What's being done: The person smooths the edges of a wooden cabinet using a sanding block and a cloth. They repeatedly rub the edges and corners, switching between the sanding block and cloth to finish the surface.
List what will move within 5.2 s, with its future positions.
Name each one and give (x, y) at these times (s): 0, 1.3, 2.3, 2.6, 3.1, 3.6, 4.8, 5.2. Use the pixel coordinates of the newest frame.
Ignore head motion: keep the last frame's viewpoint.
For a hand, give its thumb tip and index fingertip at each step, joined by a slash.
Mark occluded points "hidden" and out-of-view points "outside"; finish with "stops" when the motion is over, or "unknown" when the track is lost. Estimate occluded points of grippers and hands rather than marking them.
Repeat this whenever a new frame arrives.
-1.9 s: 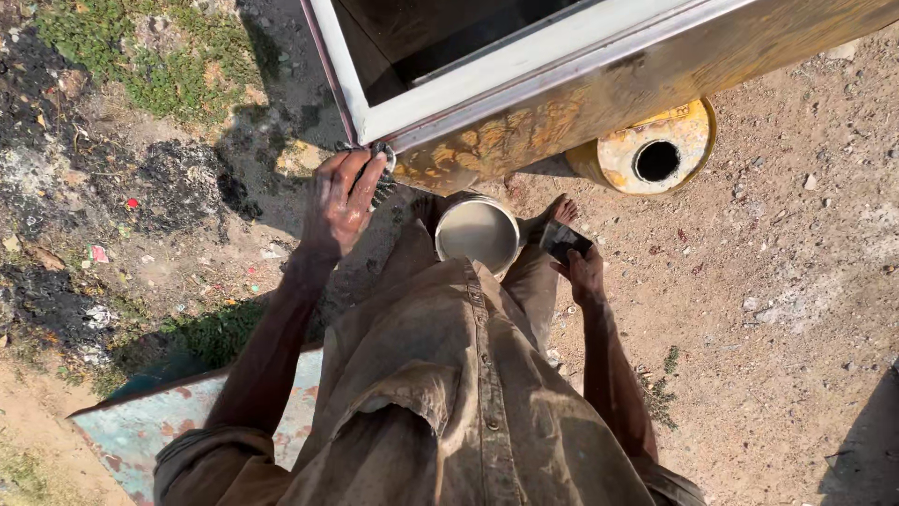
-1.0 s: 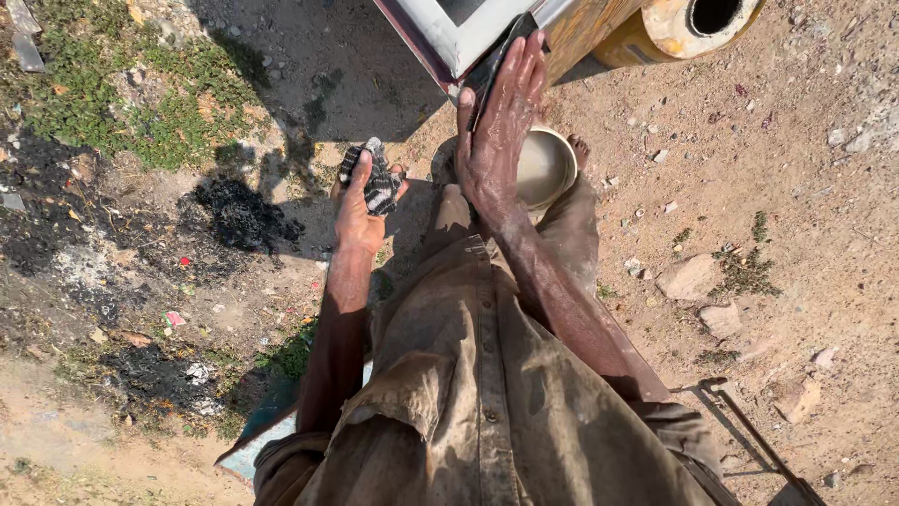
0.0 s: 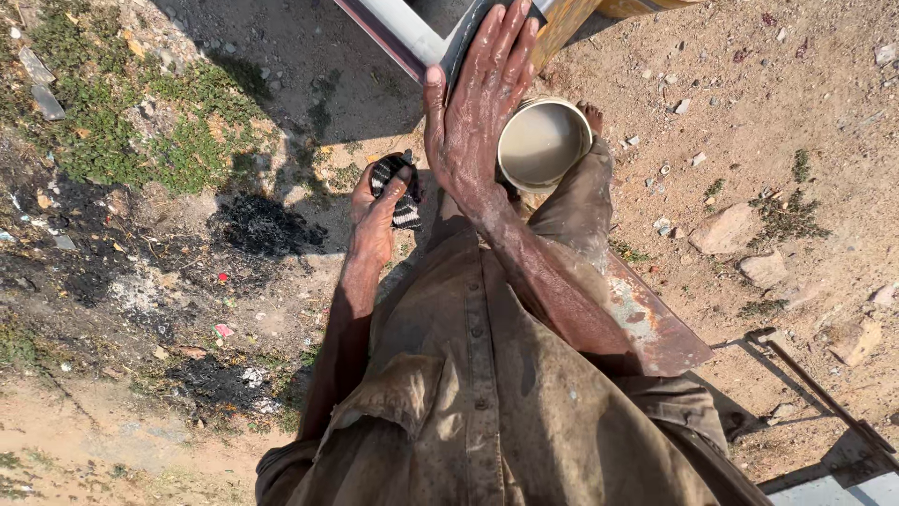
black-and-white striped cloth: (396, 187) (498, 168) outside outside outside outside outside outside
dark sandpaper piece: (475, 39) outside outside outside outside hidden outside outside
left hand: (407, 177)/(399, 162) (511, 180)/(507, 145) outside outside (624, 3)/outside outside outside outside
right hand: (430, 89)/(487, 40) outside unknown

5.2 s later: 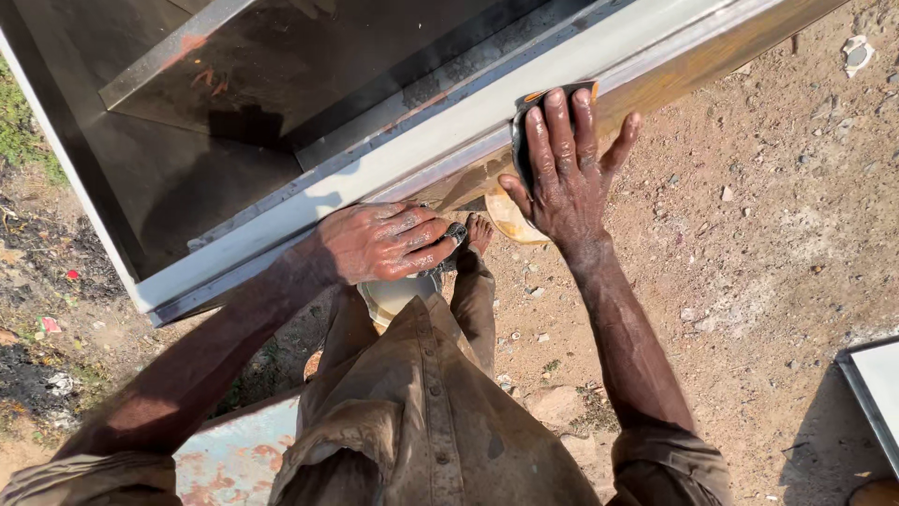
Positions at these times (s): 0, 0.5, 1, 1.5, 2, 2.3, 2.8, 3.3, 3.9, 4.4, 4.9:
black-and-white striped cloth: (449, 249) (369, 329) (275, 343) (274, 333) (276, 334) (283, 337) (281, 339) (302, 334) (408, 285) stops
dark sandpaper piece: (545, 124) (391, 202) (327, 227) (300, 220) (263, 239) (394, 188) (491, 130) (606, 61) outside outside outside
left hand: (419, 246)/(450, 240) (376, 338)/(380, 309) (287, 350)/(279, 324) (287, 339)/(274, 316) (289, 339)/(277, 314) (297, 341)/(286, 316) (295, 344)/(284, 317) (313, 346)/(310, 315) (384, 295)/(414, 275) (386, 285)/(425, 263) (385, 290)/(421, 269)
right hand: (520, 168)/(561, 103) (376, 237)/(388, 191) (301, 268)/(299, 223) (264, 272)/(272, 209) (258, 280)/(273, 212) (360, 196)/(388, 136) unknown

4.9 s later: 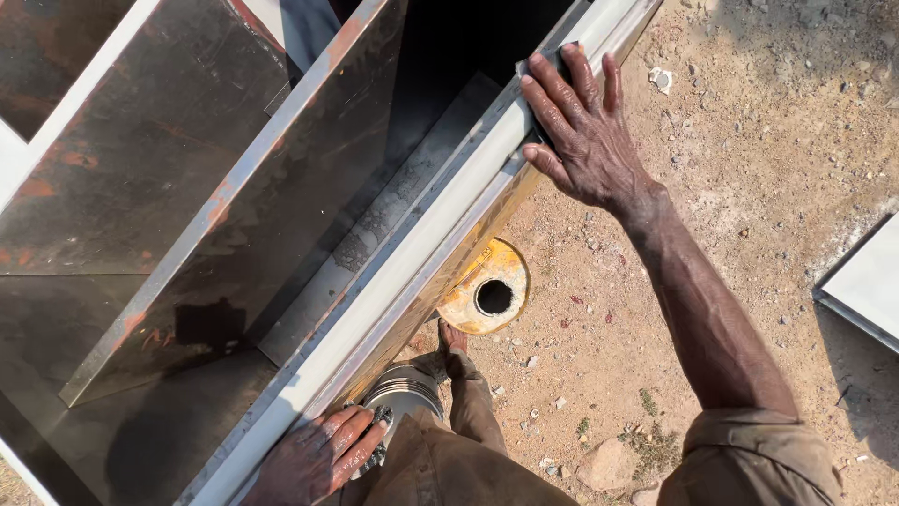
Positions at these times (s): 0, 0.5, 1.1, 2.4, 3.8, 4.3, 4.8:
black-and-white striped cloth: (377, 440) (383, 439) (386, 436) (437, 408) outside outside (353, 505)
dark sandpaper piece: (553, 87) (644, 6) (656, 1) (326, 372) (255, 478) (249, 477) (286, 450)
left hand: (360, 459)/(382, 426) (380, 453)/(387, 426) (379, 451)/(390, 424) (434, 409)/(425, 396) outside/(309, 501) outside outside/(342, 493)
right hand: (547, 120)/(553, 49) (632, 59)/(607, 8) (654, 46)/outside (348, 389)/(300, 367) (291, 474)/(216, 462) (287, 484)/(221, 459) (318, 450)/(253, 425)

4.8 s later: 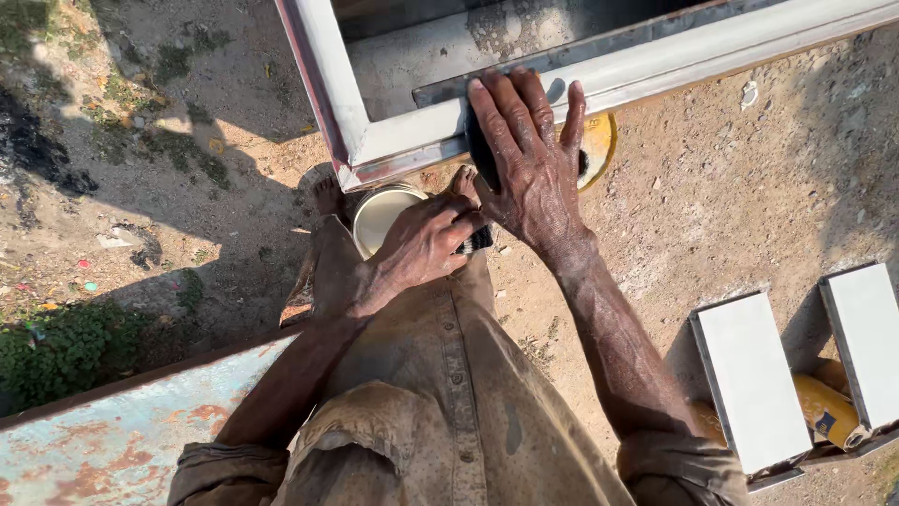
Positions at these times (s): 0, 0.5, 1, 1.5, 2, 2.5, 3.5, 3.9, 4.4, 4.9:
black-and-white striped cloth: (475, 236) (575, 176) (554, 182) (582, 175) (421, 275) (413, 260) (512, 187) (516, 192) (374, 246) (410, 231)
dark sandpaper piece: (489, 138) outside outside (754, 51) (489, 130) (628, 82) (875, 9) (583, 199) (424, 263) (406, 239)
left hand: (464, 252)/(478, 218) (545, 183)/(589, 170) (526, 189)/(573, 173) (565, 182)/(594, 173) (414, 289)/(428, 260) (407, 277)/(426, 245) (492, 190)/(531, 177) (496, 209)/(531, 181) (394, 237)/(385, 232) (441, 221)/(421, 214)
right hand: (499, 163)/(509, 83) outside outside (746, 81)/(769, 24) (465, 162)/(477, 75) (581, 113)/(616, 32) (870, 23)/outside (573, 225)/(594, 184) (426, 262)/(422, 251) (403, 221)/(397, 216)

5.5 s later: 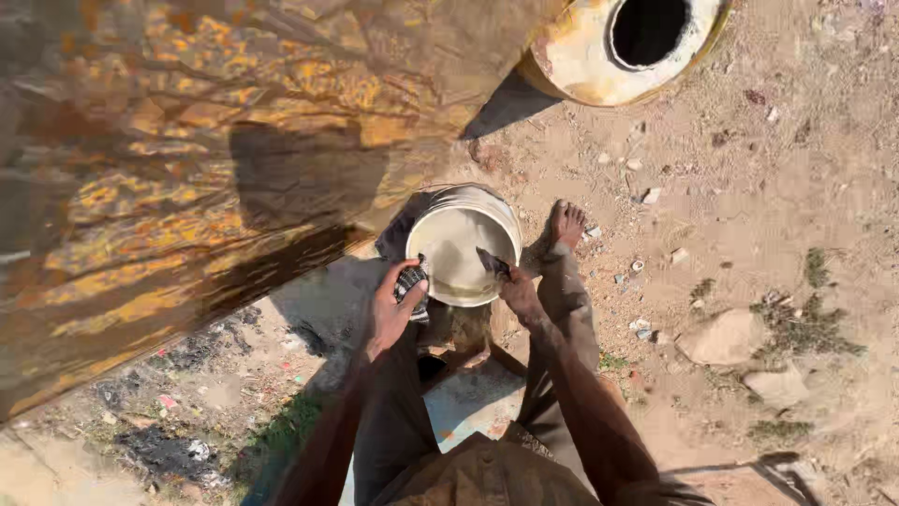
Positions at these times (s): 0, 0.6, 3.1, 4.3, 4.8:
black-and-white striped cloth: (412, 288) (11, 290) hidden outside outside
dark sandpaper piece: (493, 263) (491, 256) (677, 176) hidden hidden
left hand: (433, 274)/(422, 252) (123, 263)/outside unknown
right hand: (494, 268)/(485, 252) (491, 262)/(479, 247) (680, 169)/(665, 159) unknown

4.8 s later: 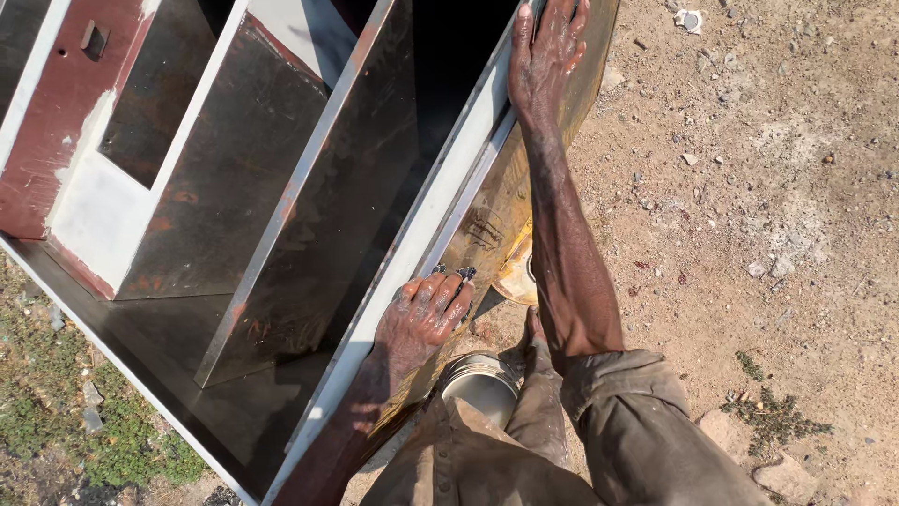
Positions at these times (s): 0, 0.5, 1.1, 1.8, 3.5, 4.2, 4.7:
black-and-white striped cloth: (458, 275) (458, 277) (458, 286) (456, 285) (466, 278) outside outside
dark sandpaper piece: (539, 17) (548, 12) (552, 7) (554, 8) hidden (348, 419) (310, 473)
left hand: (452, 312)/(465, 282) (451, 315)/(467, 286) (449, 321)/(467, 295) (445, 322)/(460, 296) (454, 298)/(466, 283) outside outside
right hand: (504, 36)/outside (508, 23)/outside outside outside unknown

